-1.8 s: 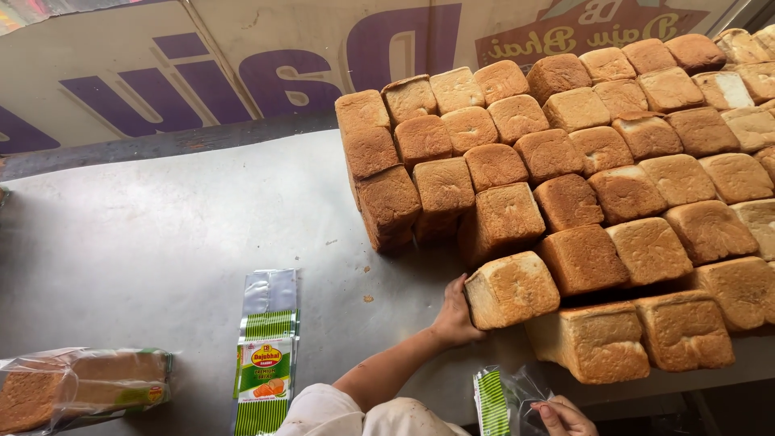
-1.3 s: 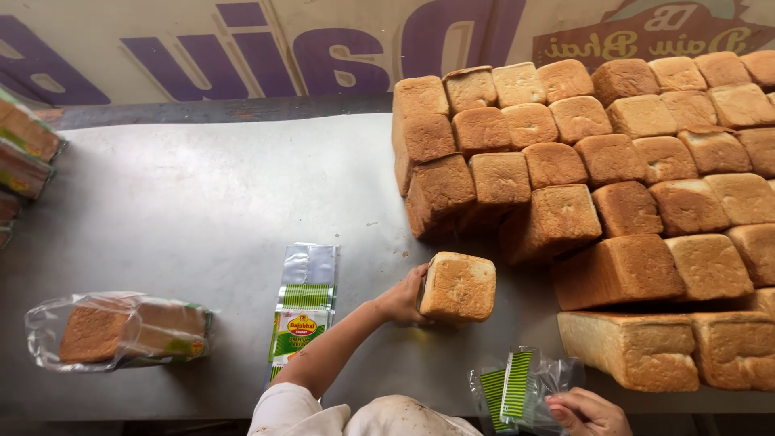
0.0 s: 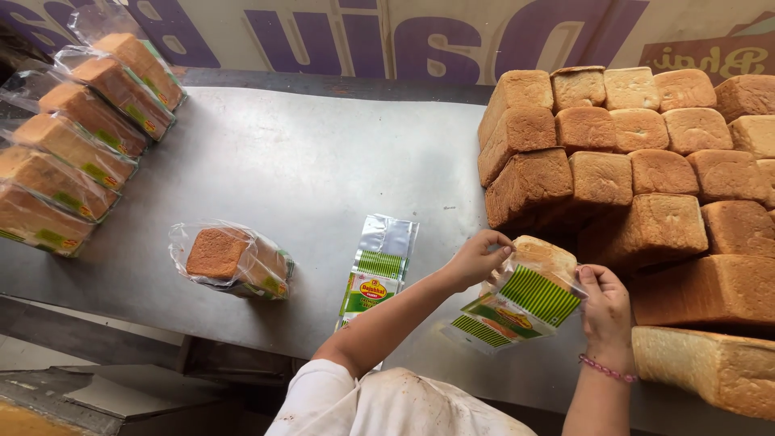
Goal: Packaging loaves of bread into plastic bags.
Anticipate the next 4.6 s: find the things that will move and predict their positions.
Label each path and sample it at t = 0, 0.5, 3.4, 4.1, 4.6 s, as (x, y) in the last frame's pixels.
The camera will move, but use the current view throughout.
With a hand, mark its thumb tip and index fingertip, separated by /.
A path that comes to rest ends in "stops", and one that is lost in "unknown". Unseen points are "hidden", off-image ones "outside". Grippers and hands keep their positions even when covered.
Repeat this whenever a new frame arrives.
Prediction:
golden bread loaf: (536, 263) (530, 272) (321, 334) (226, 290) (235, 299)
clear plastic bag with green label: (518, 305) (525, 282) (338, 330) (232, 289) (234, 300)
left hand: (510, 251)/(512, 253) (508, 236)/(507, 239) (318, 309)/(307, 312) (170, 291)/(170, 280) (262, 319)/(252, 310)
right hand: (582, 271)/(574, 272) (566, 259)/(561, 256) unknown

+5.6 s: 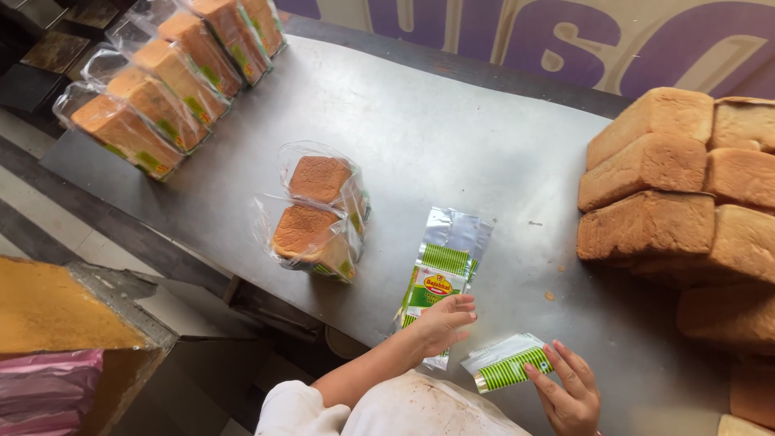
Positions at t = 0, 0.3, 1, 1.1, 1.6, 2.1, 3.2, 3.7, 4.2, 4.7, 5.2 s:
clear plastic bag with green label: (511, 363) (533, 377) (530, 373) (536, 361) (571, 338) (582, 337) (606, 400) (559, 366) (564, 372) (585, 391) (575, 413)
dark brown bread loaf: (645, 226) (645, 226) (645, 226) (645, 226) (645, 226) (645, 226) (645, 226) (618, 225) (608, 251) (593, 298) (600, 303)
left hand: (473, 319)/(473, 302) (514, 354)/(527, 356) (554, 395)/(547, 357) (554, 394)/(549, 360) (533, 306)/(537, 296) (574, 306)/(581, 296) (582, 317)/(579, 328) (588, 266)/(574, 198) (575, 280)/(572, 213) (539, 327)/(555, 256) (560, 345)/(554, 351)
right hand: (534, 373)/(528, 363) (561, 399)/(559, 391) (564, 380)/(569, 350) (563, 377)/(562, 354) (627, 381)/(638, 389) (574, 377)/(594, 356) (699, 385)/(678, 381) (587, 371)/(585, 366) (593, 389)/(587, 383) (624, 410)/(600, 409) (624, 368)/(608, 363)

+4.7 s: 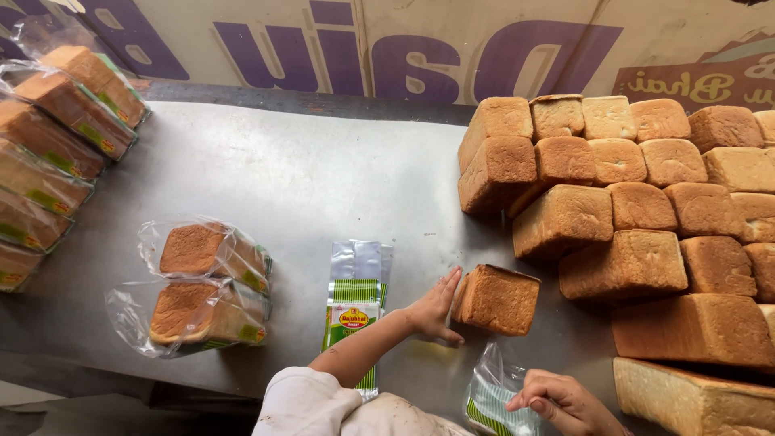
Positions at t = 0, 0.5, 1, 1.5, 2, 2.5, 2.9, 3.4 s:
clear plastic bag with green label: (499, 397) (495, 422) (495, 362) (500, 308) stops
left hand: (458, 343)/(455, 271) (466, 362)/(465, 367) (493, 270)/(486, 269) (492, 249)/(486, 256) (459, 261)/(462, 264) (466, 275)/(464, 268) (466, 275)/(465, 271) (449, 298)/(445, 290)
right hand: (532, 404)/(516, 409) (524, 364)/(513, 363) (541, 291)/(535, 291) (540, 275)/(530, 273) (536, 303)/(534, 290) (537, 300)/(532, 292) (534, 299)/(526, 290) (531, 307)/(513, 301)

